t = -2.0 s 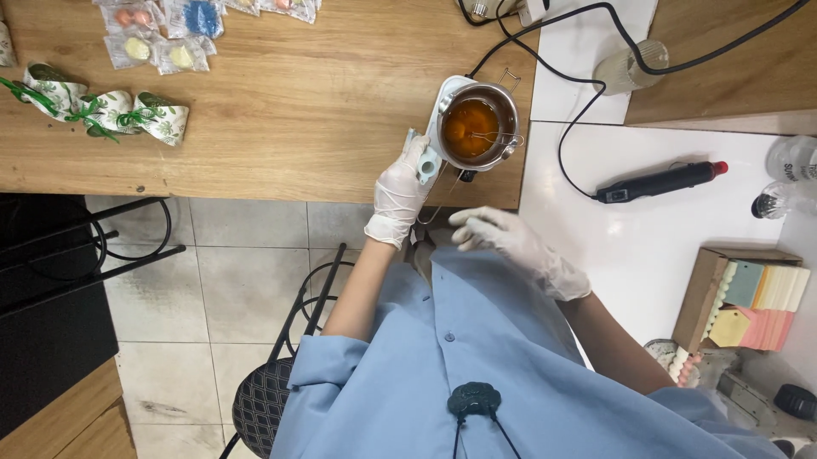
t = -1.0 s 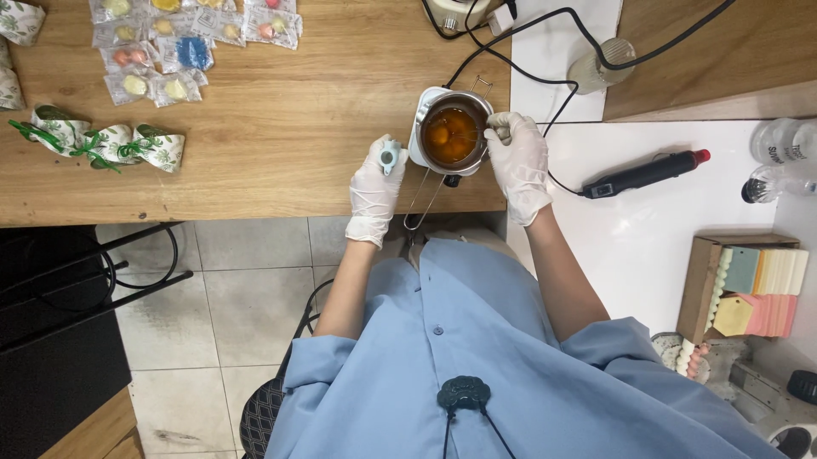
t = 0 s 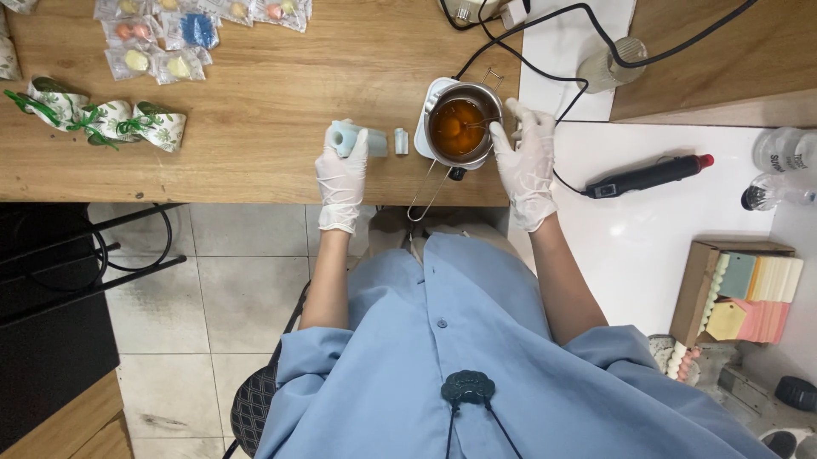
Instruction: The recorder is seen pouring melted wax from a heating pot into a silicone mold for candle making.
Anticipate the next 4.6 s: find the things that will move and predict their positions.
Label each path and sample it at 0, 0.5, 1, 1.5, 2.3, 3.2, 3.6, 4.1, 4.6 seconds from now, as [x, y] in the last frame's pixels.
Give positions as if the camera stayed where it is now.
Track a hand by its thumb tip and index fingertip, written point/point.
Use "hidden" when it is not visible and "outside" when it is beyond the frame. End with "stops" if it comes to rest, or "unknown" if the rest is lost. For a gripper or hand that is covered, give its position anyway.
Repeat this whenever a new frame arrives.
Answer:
light blue tubular silicone mold: [356, 139] [321, 154] [309, 160] [342, 142] [392, 135] [418, 132] stops
small light blue mold piece: [401, 142] [401, 142] [415, 124] [401, 141] [413, 152] hidden hidden hidden hidden
left hand: [363, 131]/[349, 121] [322, 148]/[309, 139] [312, 155]/[297, 145] [345, 141]/[333, 128] [400, 138]/[393, 119] [439, 135]/[427, 117] [442, 132]/[426, 114] [441, 127]/[421, 102] [435, 149]/[422, 110]
right hand: [491, 130]/[503, 108] [446, 219]/[434, 211] [404, 133]/[417, 126] [399, 144]/[396, 137] [410, 150]/[414, 148] [434, 142]/[435, 141] [433, 143]/[437, 146] [432, 147]/[429, 139] [432, 136]/[425, 127]

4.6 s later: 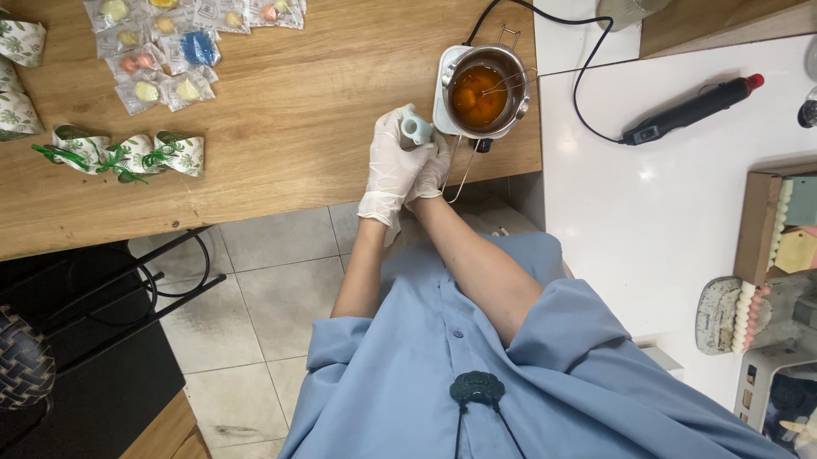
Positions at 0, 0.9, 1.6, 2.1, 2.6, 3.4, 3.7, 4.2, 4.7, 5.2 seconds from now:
metal spoon with wire handle: [506, 84] [506, 84] [484, 97] [474, 94] [470, 92] [489, 89] [492, 88] [483, 83] [486, 89] [497, 74]
left hand: [429, 145]/[410, 106] [439, 143]/[426, 113] [431, 152]/[401, 105] [426, 154]/[399, 114] [422, 154]/[395, 113] [425, 143]/[397, 104] stops
right hand: [428, 129]/[420, 121] [536, 94]/[556, 70] [490, 90]/[492, 63] [477, 92]/[470, 90] [485, 89]/[478, 85] [508, 76]/[498, 77] [521, 71]/[507, 72] [495, 84]/[489, 79] [508, 76]/[497, 76] [525, 68]/[512, 69]

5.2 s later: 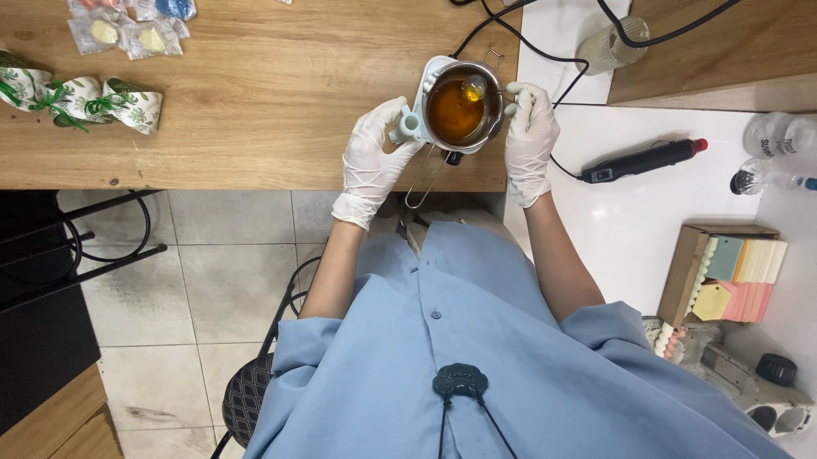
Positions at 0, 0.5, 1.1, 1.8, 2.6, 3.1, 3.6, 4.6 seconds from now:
metal spoon with wire handle: [498, 92] [488, 100] [491, 102] [493, 103] [463, 114] [454, 116] stops
right hand: [526, 92]/[514, 90] [505, 97]/[495, 94] [524, 92]/[511, 92] [535, 91]/[521, 97] [508, 95]/[493, 100] [489, 108]/[478, 107] [474, 113]/[468, 113] [490, 104]/[481, 107]

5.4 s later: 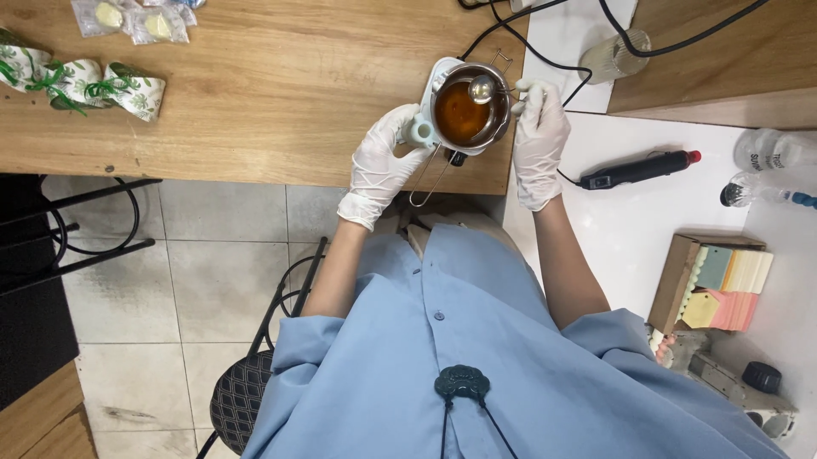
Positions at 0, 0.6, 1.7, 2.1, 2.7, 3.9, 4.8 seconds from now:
metal spoon with wire handle: [506, 91] [500, 94] [512, 93] [515, 101] [512, 112] [509, 114] [490, 118]
right hand: [538, 88]/[524, 88] [512, 97]/[507, 93] [555, 84]/[538, 86] [563, 90]/[546, 92] [559, 99]/[544, 104] [557, 106]/[543, 107] [544, 100]/[524, 108]

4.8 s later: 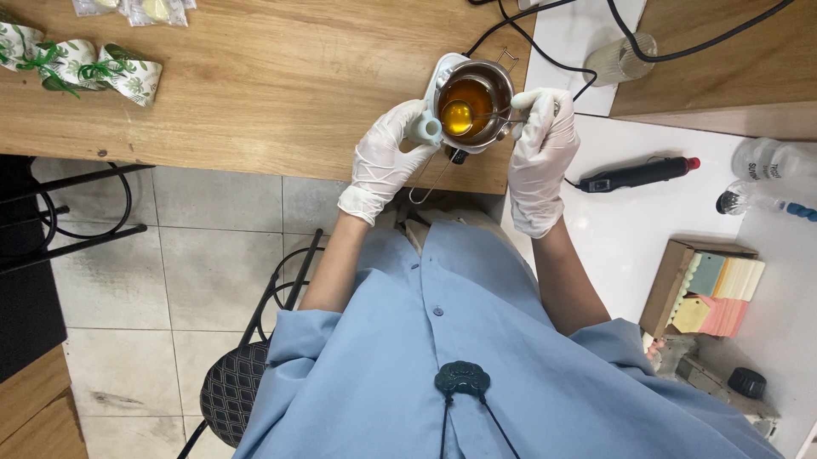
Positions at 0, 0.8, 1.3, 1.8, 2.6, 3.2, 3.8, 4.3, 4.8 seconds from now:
metal spoon with wire handle: [489, 115] [475, 118] [466, 119] [461, 123] [511, 89] [502, 91] [502, 100] stops
right hand: [543, 98]/[523, 106] [508, 105]/[496, 109] [490, 115]/[483, 118] [473, 127]/[469, 127] [576, 74]/[552, 82] [514, 91]/[509, 85] [528, 88]/[514, 90] [544, 87]/[527, 89] [554, 87]/[534, 92]

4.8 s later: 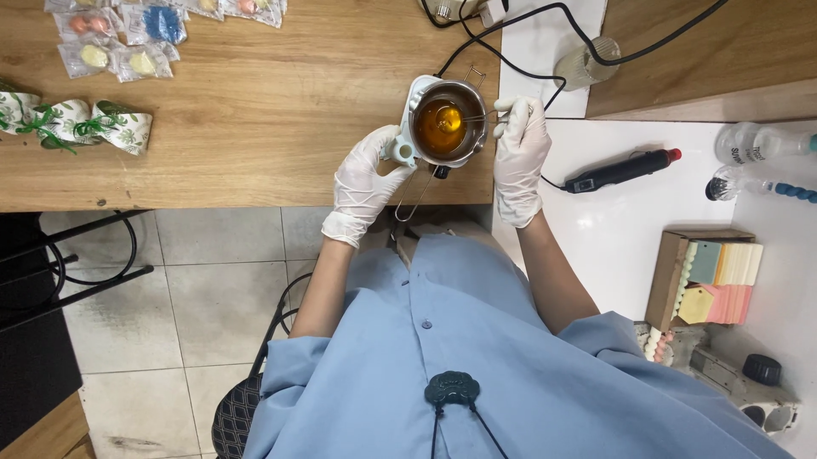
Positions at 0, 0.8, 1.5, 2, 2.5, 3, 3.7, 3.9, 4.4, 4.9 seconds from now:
metal spoon with wire handle: [477, 117] [478, 121] [477, 122] [474, 124] [453, 135] [444, 136] [437, 136] [434, 139] [432, 139] [460, 125]
right hand: [518, 102]/[502, 108] [523, 107]/[506, 113] [523, 106]/[507, 113] [522, 108]/[506, 116] [496, 113]/[479, 119] [478, 120]/[468, 123] [462, 129]/[456, 133] [458, 134]/[452, 137] [449, 141]/[443, 143] [519, 102]/[499, 111]

